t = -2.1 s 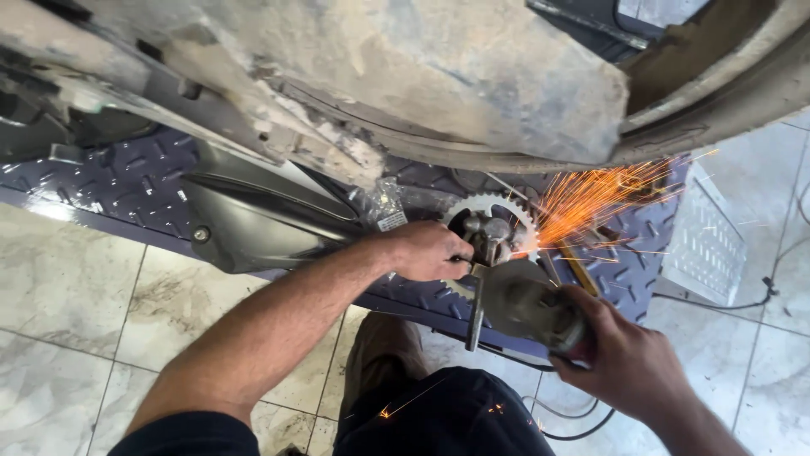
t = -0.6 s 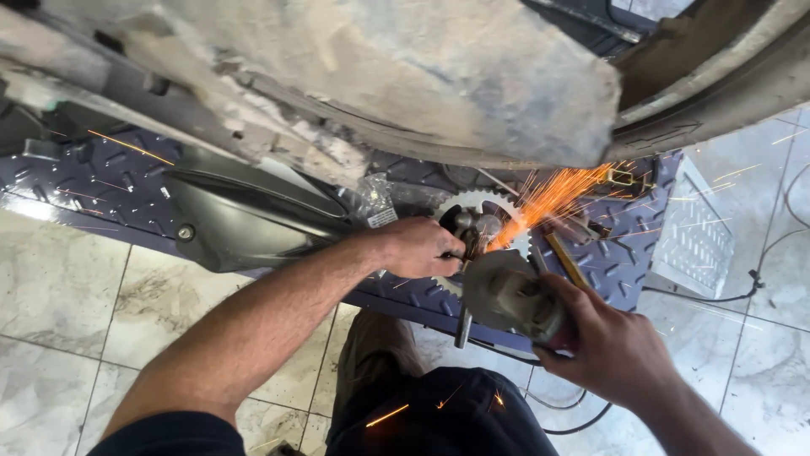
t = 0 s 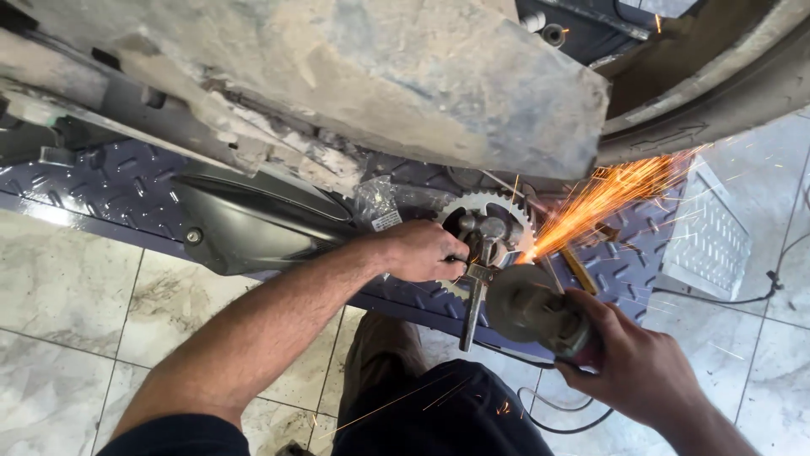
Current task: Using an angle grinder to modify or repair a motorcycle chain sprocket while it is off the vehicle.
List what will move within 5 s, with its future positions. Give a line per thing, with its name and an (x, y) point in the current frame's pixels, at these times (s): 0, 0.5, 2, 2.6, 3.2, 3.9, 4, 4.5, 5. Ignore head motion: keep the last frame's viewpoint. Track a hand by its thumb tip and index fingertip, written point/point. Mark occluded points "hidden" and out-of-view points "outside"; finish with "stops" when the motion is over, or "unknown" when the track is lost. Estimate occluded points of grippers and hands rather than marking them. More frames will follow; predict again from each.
angle grinder: (547, 317) (522, 313) (541, 321) (530, 327) (526, 324) (626, 381) (598, 354) (535, 305) (558, 298)
gold metal chain adjuster: (478, 271) (462, 260) (475, 268) (476, 266) (475, 264) (492, 261) (487, 261) (476, 255) (481, 255)
left hand: (456, 269)/(459, 265) (455, 270)/(461, 264) (458, 269)/(459, 265) (458, 266)/(461, 256) stops
right hand: (557, 366)/(569, 284) (534, 355)/(541, 280) (548, 367)/(574, 292) (532, 373)/(559, 290) (529, 370)/(560, 297) (613, 426)/(673, 371) (587, 402)/(644, 340) (528, 351)/(570, 282) (549, 344)/(588, 271)

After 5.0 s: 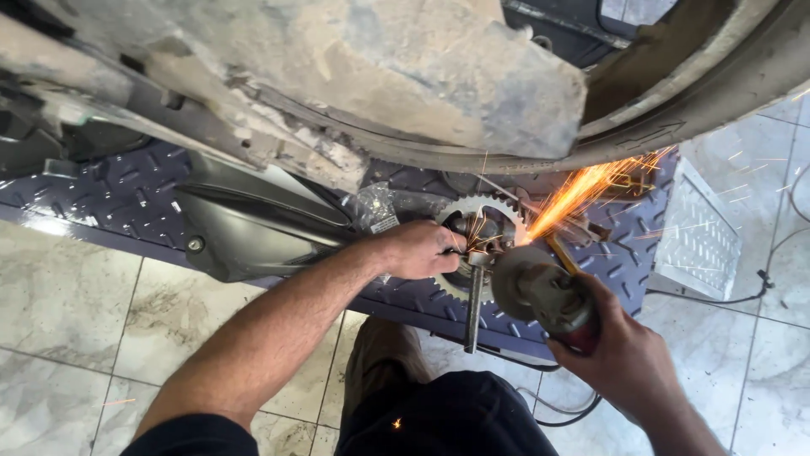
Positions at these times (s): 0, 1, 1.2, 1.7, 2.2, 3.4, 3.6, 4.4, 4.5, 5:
angle grinder: (554, 299) (554, 304) (533, 301) (537, 298) (528, 303) (677, 403) (698, 417) (563, 310) (552, 305) (552, 311)
gold metal chain adjuster: (478, 260) (481, 259) (470, 257) (473, 260) (464, 257) (611, 320) (612, 317) (489, 271) stops
left hand: (454, 263)/(454, 259) (453, 262)/(454, 257) (453, 261)/(458, 252) (451, 265)/(460, 255) (452, 263)/(462, 249) (546, 331)/(533, 323) (544, 333)/(535, 322) (464, 277)/(458, 268) stops
right hand: (547, 344)/(582, 272) (548, 350)/(579, 271) (535, 349)/(561, 268) (541, 344)/(564, 260) (531, 348)/(551, 267) unknown

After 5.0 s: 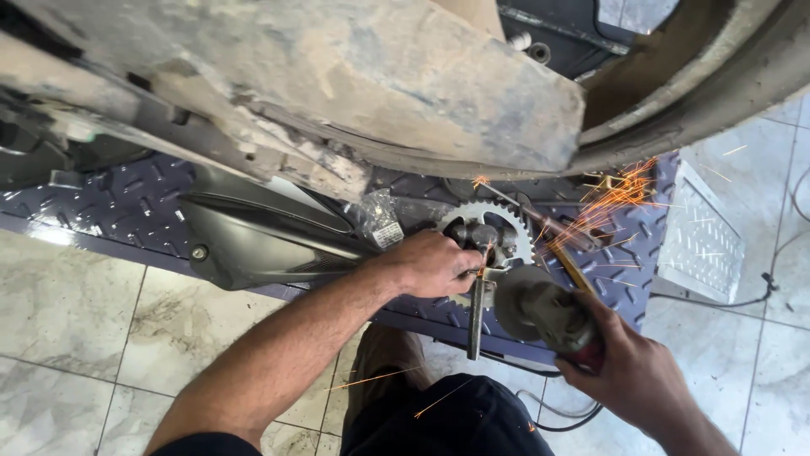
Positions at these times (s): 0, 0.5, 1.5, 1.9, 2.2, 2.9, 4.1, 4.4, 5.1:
angle grinder: (557, 317) (546, 307) (543, 308) (546, 306) (543, 309) (600, 323) (555, 316) (546, 310) (577, 321)
gold metal chain adjuster: (494, 272) (482, 270) (478, 272) (480, 272) (475, 273) (500, 280) (485, 277) (479, 277) (493, 275)
right hand: (554, 363)/(581, 283) (547, 356)/(574, 277) (545, 352)/(569, 271) (549, 351)/(574, 267) (545, 353)/(569, 270) (588, 362)/(628, 293) (548, 358)/(574, 284) (546, 355)/(568, 278) (567, 365)/(606, 292)

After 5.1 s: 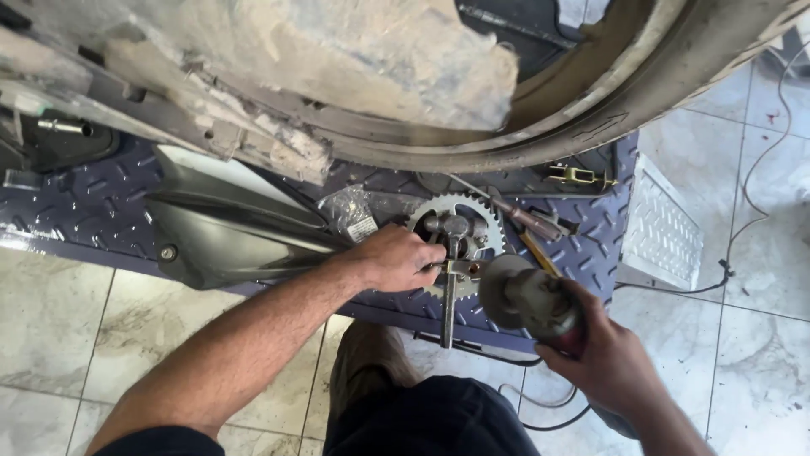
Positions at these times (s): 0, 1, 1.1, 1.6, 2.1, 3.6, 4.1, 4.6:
angle grinder: (544, 308) (527, 311) (547, 313) (647, 389) (618, 379) (515, 296) (508, 282) (525, 284)
gold metal chain adjuster: (464, 269) (458, 271) (470, 271) (541, 276) (504, 268) (455, 264) (446, 261) (456, 261)
left hand: (435, 278)/(431, 269) (436, 279)/(428, 270) (438, 278)/(432, 270) (486, 295)/(485, 316) (465, 284)/(463, 307) (440, 259)/(433, 277) stops
right hand: (537, 351)/(570, 279) (527, 355)/(550, 279) (548, 358)/(579, 290) (632, 418)/(681, 378) (602, 411)/(655, 360) (517, 341)/(536, 263) (513, 329)/(536, 251) (522, 327)/(544, 254)

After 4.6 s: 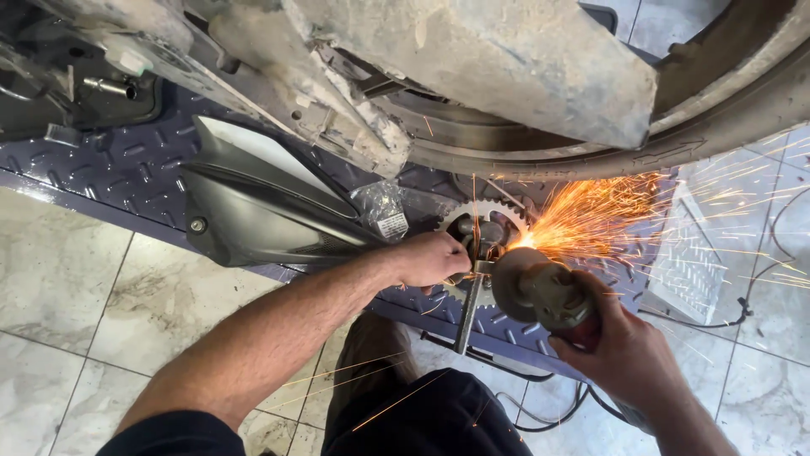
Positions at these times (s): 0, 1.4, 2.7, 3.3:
angle grinder: (554, 299) (654, 407) (651, 428) outside
gold metal chain adjuster: (483, 267) (516, 292) (623, 329) (511, 323)
left hand: (466, 266)/(455, 281) (474, 302)/(471, 280) (562, 336)/(543, 328) (473, 328)/(467, 306)
right hand: (547, 343)/(578, 271) (636, 449)/(699, 400) outside/(690, 421) outside

